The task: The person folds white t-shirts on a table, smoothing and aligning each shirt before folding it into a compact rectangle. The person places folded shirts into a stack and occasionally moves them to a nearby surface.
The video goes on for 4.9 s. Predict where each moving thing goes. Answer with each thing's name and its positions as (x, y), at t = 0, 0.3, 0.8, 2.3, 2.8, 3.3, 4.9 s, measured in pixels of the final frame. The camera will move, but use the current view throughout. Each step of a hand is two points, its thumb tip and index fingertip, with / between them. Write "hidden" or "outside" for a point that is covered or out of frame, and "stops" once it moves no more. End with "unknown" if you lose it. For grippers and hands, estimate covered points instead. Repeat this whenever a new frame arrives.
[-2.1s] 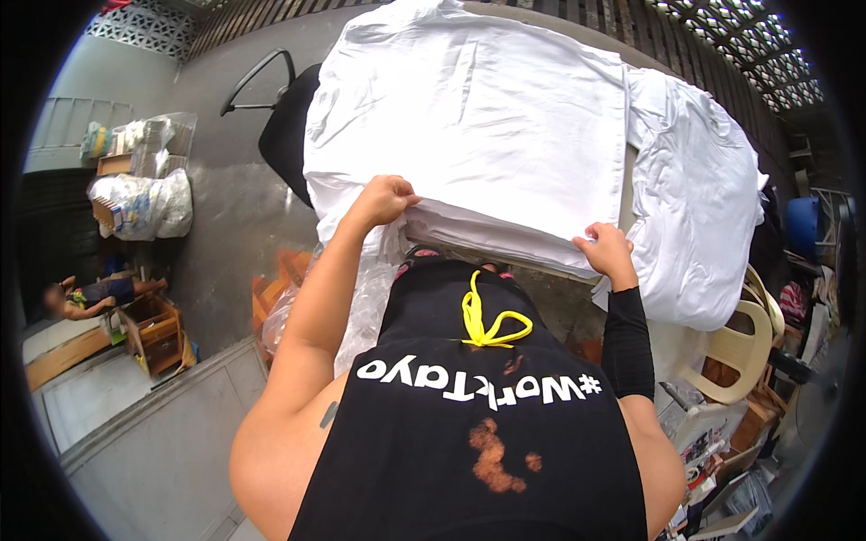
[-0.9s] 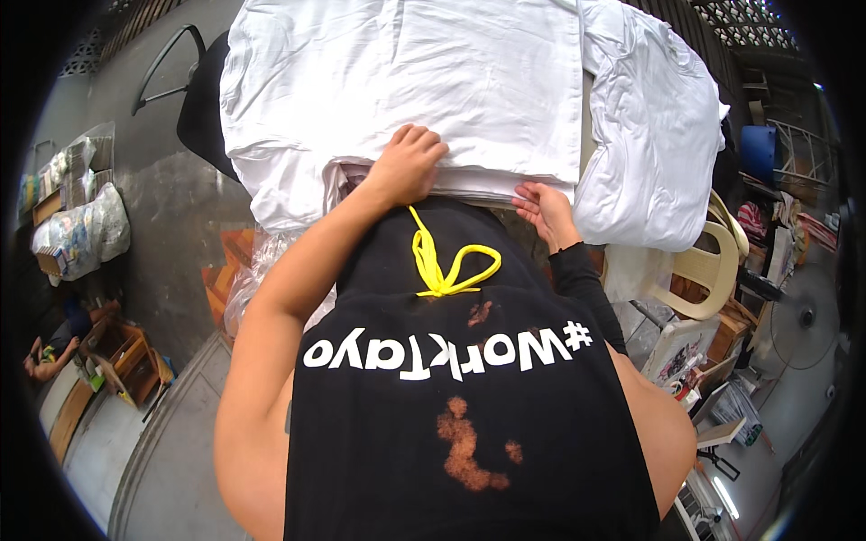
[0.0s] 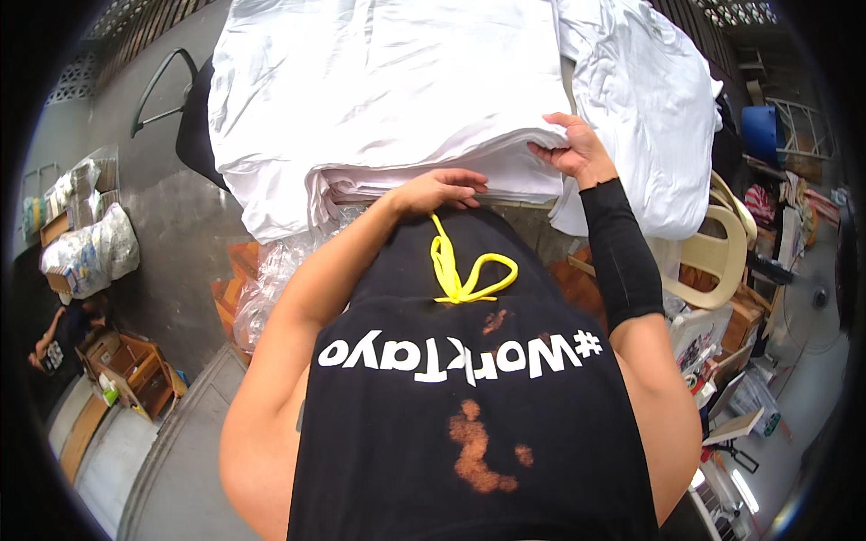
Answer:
white t-shirt: (399, 74) (390, 53) (378, 71) (389, 77) (368, 79) (344, 68) hidden
left hand: (471, 191)/(484, 184) (365, 126)/(384, 108) (301, 160)/(308, 148) (297, 170)/(290, 157) (337, 174)/(333, 169) (390, 80)/(380, 55) unknown
right hand: (551, 107)/(540, 110) (610, 69)/(589, 62) (564, 138)/(548, 139) (538, 82)/(541, 79) (542, 1)/outside outside unknown

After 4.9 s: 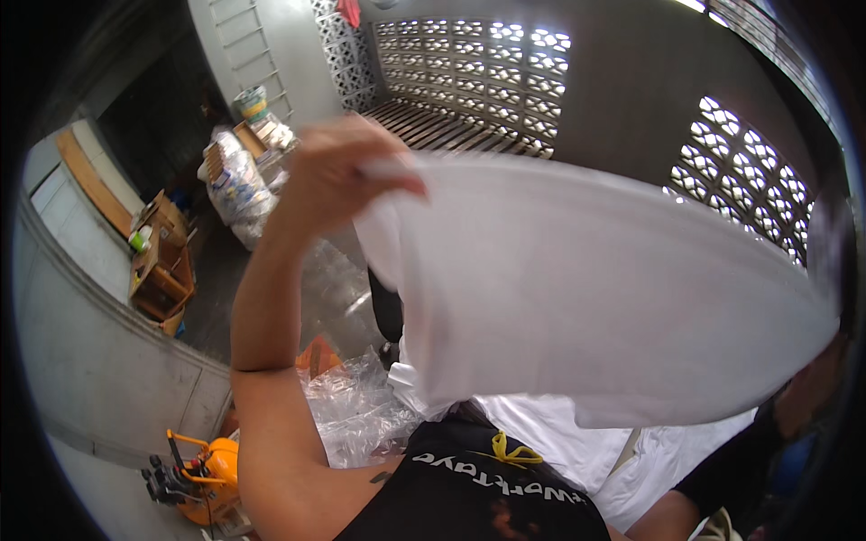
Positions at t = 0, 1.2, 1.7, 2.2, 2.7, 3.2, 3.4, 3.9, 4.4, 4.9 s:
white t-shirt: (582, 284) (616, 250) (562, 337) (544, 344) (565, 309) (614, 252) (613, 292) (578, 338) (570, 343) (634, 199)

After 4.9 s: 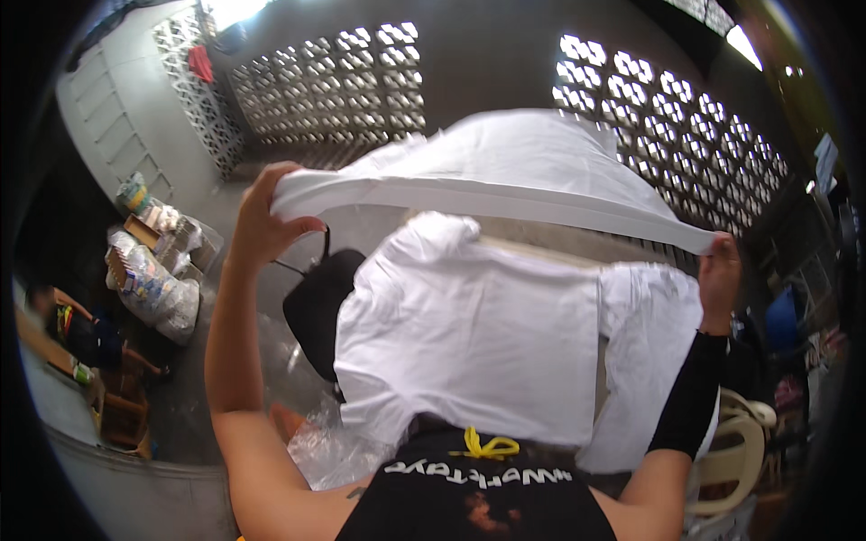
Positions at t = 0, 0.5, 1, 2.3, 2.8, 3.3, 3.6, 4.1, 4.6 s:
white t-shirt: (494, 169) (484, 332) (469, 330) (461, 320) (494, 328) (495, 352) (488, 351) (483, 347) (479, 331)
left hand: (307, 207)/(298, 187) (359, 392)/(367, 387) (360, 321)/(355, 325) (248, 187)/(254, 192) (287, 317)/(290, 315) (317, 362)/(317, 366) (310, 365)/(310, 365) (468, 366)/(468, 361) (506, 362)/(505, 360)
right hand: (718, 240)/(709, 241) (608, 397)/(608, 402) (601, 369)/(603, 365) (694, 261)/(693, 257) (623, 374)/(627, 372) (599, 404)/(599, 401) (596, 412)/(598, 412) (586, 360)/(591, 363) (513, 374)/(516, 352)

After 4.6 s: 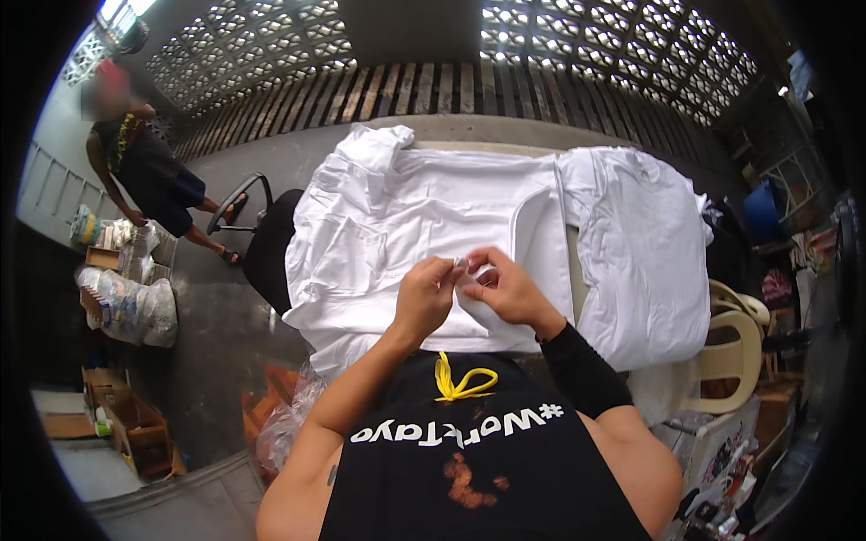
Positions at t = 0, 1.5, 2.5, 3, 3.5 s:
white t-shirt: (419, 243) (218, 258) (232, 152) (258, 140) (304, 152)
left hand: (459, 273)/(457, 271) (76, 314)/(68, 302) unknown
right hand: (468, 286)/(469, 260) (705, 39)/(706, 64) unknown

